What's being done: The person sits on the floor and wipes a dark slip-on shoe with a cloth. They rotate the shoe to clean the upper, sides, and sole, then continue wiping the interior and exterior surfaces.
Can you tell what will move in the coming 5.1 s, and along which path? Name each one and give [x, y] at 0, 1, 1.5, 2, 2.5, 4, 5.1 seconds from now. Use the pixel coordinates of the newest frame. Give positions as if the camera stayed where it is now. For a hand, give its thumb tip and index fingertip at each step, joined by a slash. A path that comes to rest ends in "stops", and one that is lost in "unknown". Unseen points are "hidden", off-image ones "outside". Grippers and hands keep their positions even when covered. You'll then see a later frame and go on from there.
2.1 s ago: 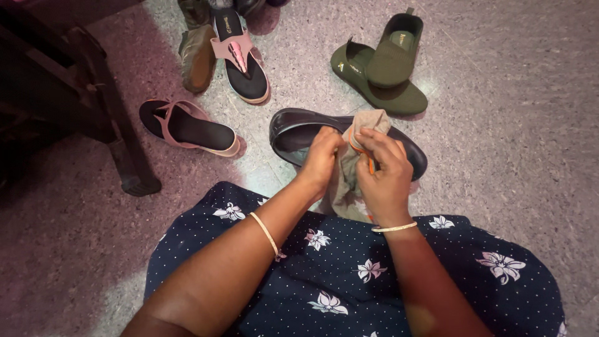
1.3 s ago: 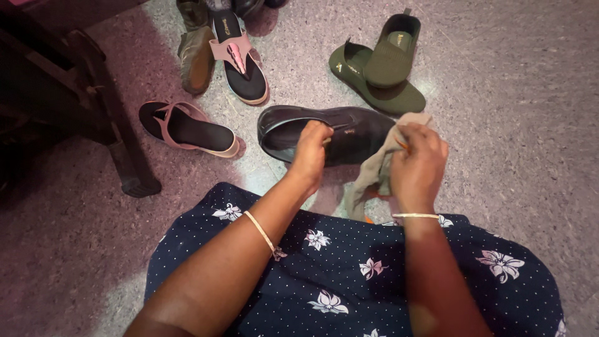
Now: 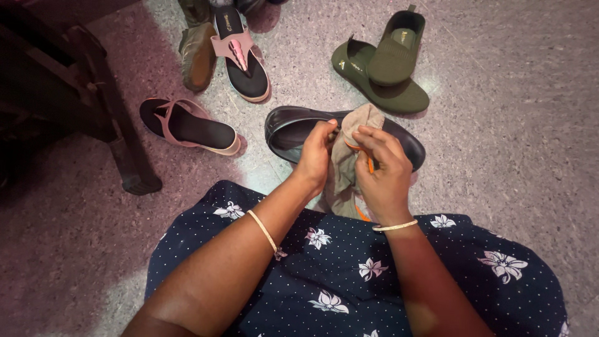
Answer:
black leather slip-on shoe: [342, 137] [330, 120] [335, 126] [340, 134] [343, 135] [342, 134] [340, 130]
beige cloth with orange stripe: [350, 154] [340, 157] [373, 154] [340, 157] [358, 155] [352, 151] [366, 161]
left hand: [330, 123]/[342, 130] [284, 106]/[303, 114] [297, 112]/[315, 118] [329, 129]/[333, 127] [338, 142]/[339, 131] [336, 145]/[342, 127] [336, 141]/[339, 119]
right hand: [362, 154]/[357, 134] [343, 167]/[340, 146] [385, 147]/[386, 125] [355, 160]/[350, 140] [383, 149]/[380, 133] [361, 156]/[354, 140] [379, 156]/[377, 135]

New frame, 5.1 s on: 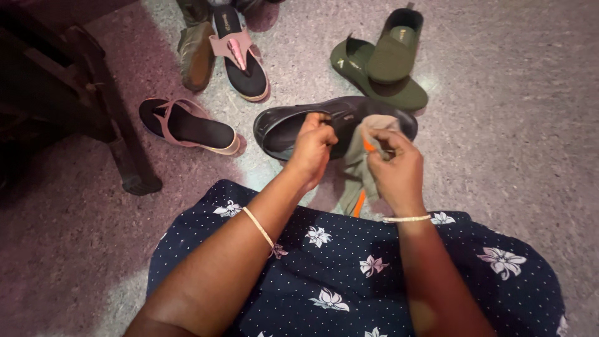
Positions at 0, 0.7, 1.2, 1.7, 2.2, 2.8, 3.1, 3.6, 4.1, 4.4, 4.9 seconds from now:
black leather slip-on shoe: [337, 127] [324, 129] [326, 136] [331, 120] stops
beige cloth with orange stripe: [363, 157] [391, 200] [353, 150] [340, 119] [340, 112] [339, 111] [342, 112] [339, 120] [384, 110] [335, 127] [386, 126]
left hand: [333, 138]/[335, 116] [317, 137]/[319, 113] [321, 145]/[321, 123] [326, 141]/[330, 112] [323, 135]/[328, 105] [325, 135]/[330, 107] [324, 137]/[330, 107] [317, 135]/[322, 108] [317, 133]/[322, 111] [317, 136]/[321, 115] [315, 128]/[318, 108]
right hand: [376, 152]/[374, 132] [402, 195]/[400, 161] [370, 159]/[367, 144] [338, 153]/[336, 137] [338, 147]/[336, 130] [338, 144]/[335, 130] [346, 142]/[342, 127] [346, 149]/[339, 133] [382, 132]/[375, 113] [341, 156]/[330, 143] [387, 137]/[384, 121]

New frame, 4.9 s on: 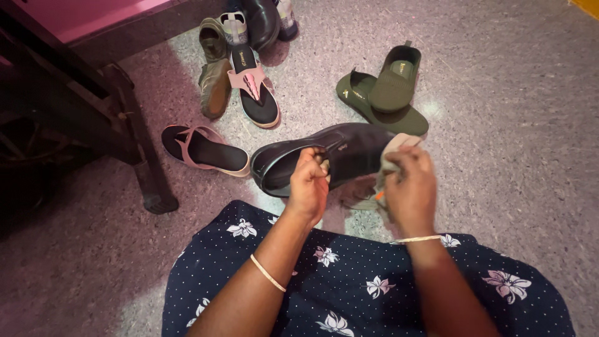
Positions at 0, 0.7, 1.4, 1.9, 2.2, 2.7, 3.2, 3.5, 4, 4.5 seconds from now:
black leather slip-on shoe: [337, 156] [334, 156] [346, 161] [344, 160] [337, 149] [330, 150] [350, 159] [349, 158] [336, 141] [341, 158]
beige cloth with orange stripe: [389, 165] [342, 189] [352, 166] [395, 181] [371, 169] [351, 178] [349, 165] [374, 162] [338, 201] [366, 160]
left hand: [322, 168]/[325, 150] [329, 176]/[331, 148] [335, 181]/[343, 153] [327, 176]/[334, 150] [312, 163]/[317, 147] [313, 165]/[318, 146] [335, 179]/[341, 160] [336, 178]/[340, 167] [298, 156]/[300, 153] [334, 174]/[337, 156]
right hand: [391, 175]/[388, 160] [362, 198]/[353, 187] [354, 190]/[350, 180] [406, 171]/[403, 157] [369, 186]/[363, 171] [362, 193]/[355, 184] [353, 194]/[348, 185] [378, 180]/[370, 167] [335, 220]/[332, 212] [383, 178]/[377, 172]

